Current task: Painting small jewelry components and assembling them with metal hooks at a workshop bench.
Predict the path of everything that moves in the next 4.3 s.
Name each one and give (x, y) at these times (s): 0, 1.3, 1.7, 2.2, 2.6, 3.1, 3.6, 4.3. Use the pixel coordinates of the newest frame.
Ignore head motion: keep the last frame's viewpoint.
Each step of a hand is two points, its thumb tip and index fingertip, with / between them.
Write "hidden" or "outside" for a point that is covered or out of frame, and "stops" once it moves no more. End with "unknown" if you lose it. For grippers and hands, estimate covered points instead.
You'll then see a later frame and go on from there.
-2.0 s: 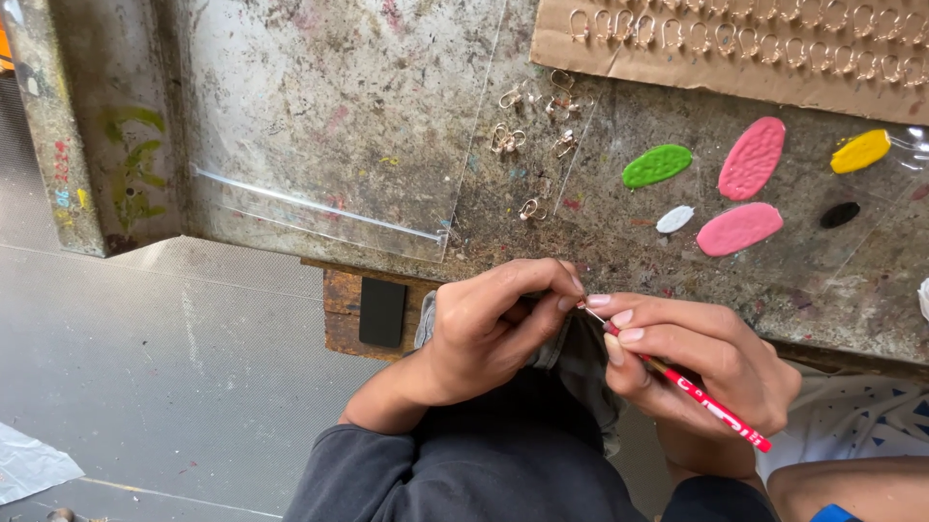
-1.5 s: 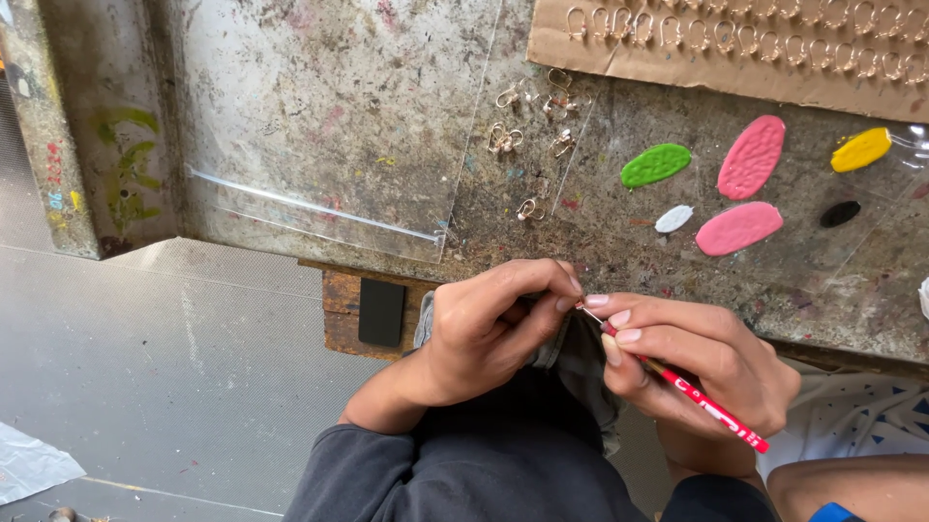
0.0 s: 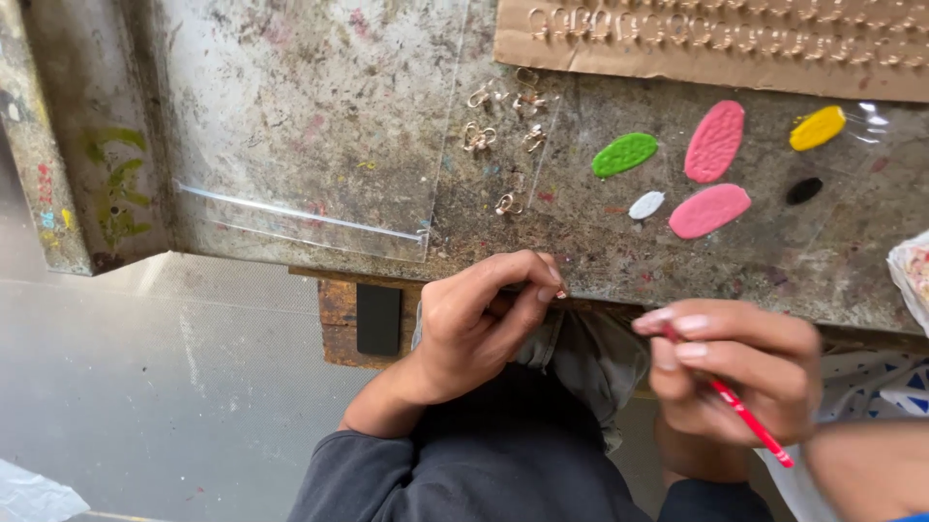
red fine-tipped paint tool: (723, 391) outside outside outside outside (676, 363) (657, 356) (652, 356)
right hand: (662, 343)/(685, 357) outside (914, 139)/(926, 152) (914, 134)/(922, 149) outside (606, 313)/(629, 324) (592, 320)/(611, 319) (590, 320)/(606, 319)

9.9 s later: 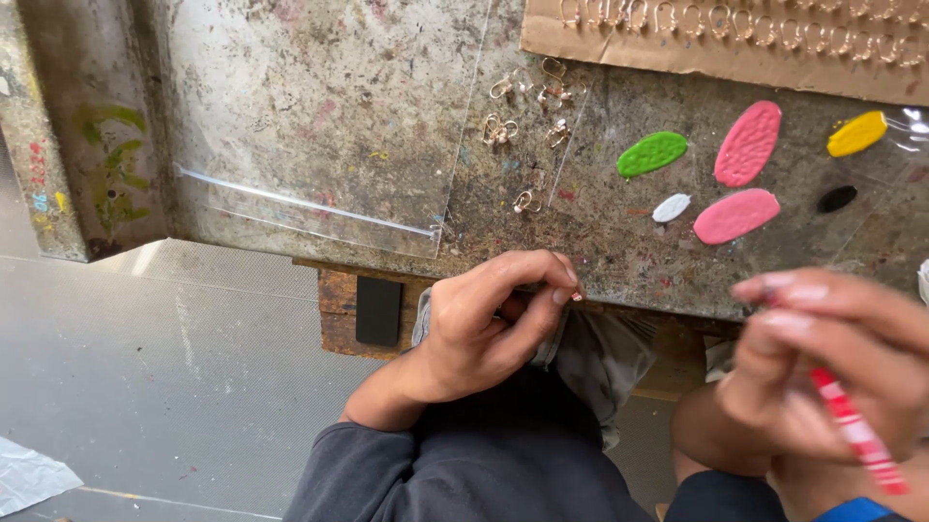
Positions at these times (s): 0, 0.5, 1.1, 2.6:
red fine-tipped paint tool: (830, 389) outside outside (704, 343)
right hand: (763, 308)/(764, 325) outside outside (622, 293)/(633, 309)

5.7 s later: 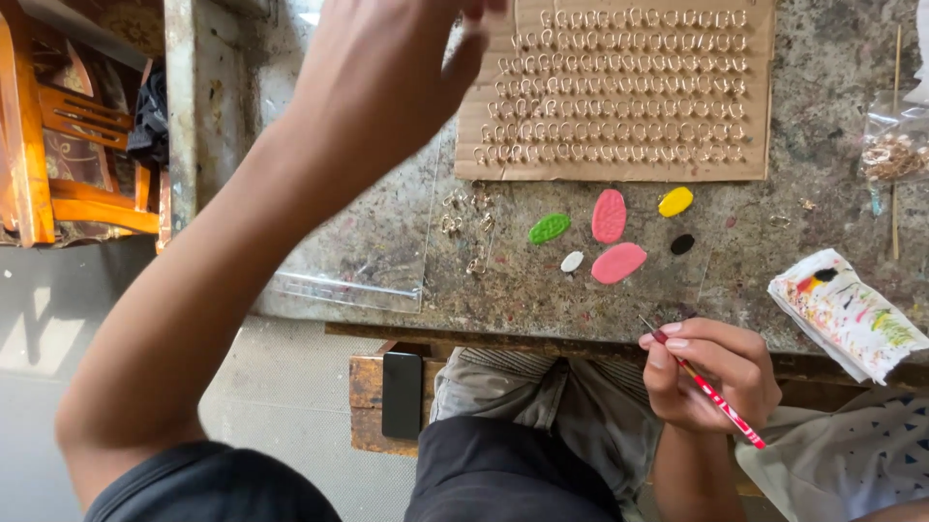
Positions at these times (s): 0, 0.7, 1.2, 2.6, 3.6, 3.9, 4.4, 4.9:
red fine-tipped paint tool: (704, 384) (699, 390) (846, 393) (690, 241) (680, 242) (714, 256) (601, 359) (581, 362)
small gold hook earring: (473, 267) hidden hidden (513, 338) (513, 346) (513, 344) (518, 334) (519, 335)
right hand: (664, 342)/(683, 347) (660, 346)/(680, 351) (831, 340)/(833, 365) (646, 207)/(659, 212) (635, 211)/(653, 217) (662, 220)/(688, 228) (546, 335)/(557, 342) (532, 339)/(540, 341)

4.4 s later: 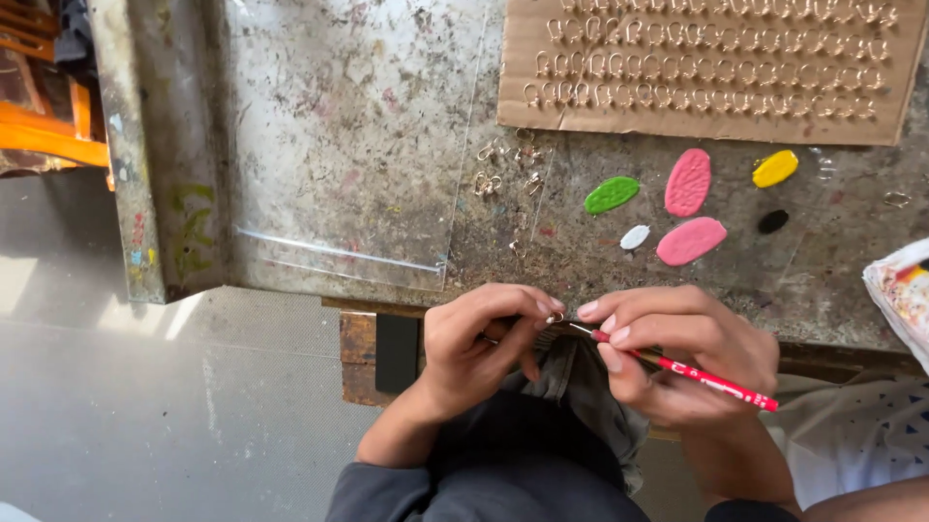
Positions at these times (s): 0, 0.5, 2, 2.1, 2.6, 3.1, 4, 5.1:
red fine-tipped paint tool: (675, 367) (647, 367) stops
right hand: (604, 332)/(617, 341) (583, 334)/(595, 338) stops

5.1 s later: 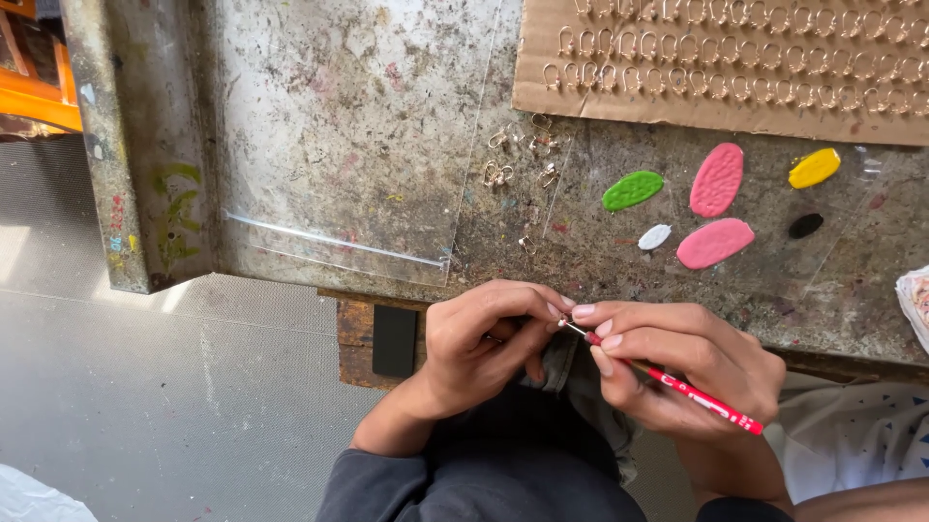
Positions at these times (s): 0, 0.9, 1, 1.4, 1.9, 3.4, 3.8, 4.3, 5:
red fine-tipped paint tool: (666, 378) (669, 385) (665, 375) (624, 373) (619, 411) outside outside (868, 313) outside
small gold hook earring: (562, 322) (561, 325) (560, 328) (559, 344) (564, 387) (564, 329) (574, 327) (568, 325) (573, 335)
left hand: (550, 320)/(551, 319) (549, 325)/(545, 327) (549, 329)/(543, 329) (554, 344)/(547, 345) (559, 374)/(549, 354) (554, 325)/(546, 326) (561, 319)/(558, 321) (554, 316)/(551, 318) (555, 324)/(554, 332)
right hand: (597, 339)/(609, 345) (607, 338)/(605, 331) (610, 329)/(599, 326) (581, 329)/(570, 334) (590, 386)/(572, 365) outside outside (800, 263)/(820, 269) (895, 258)/(903, 265)

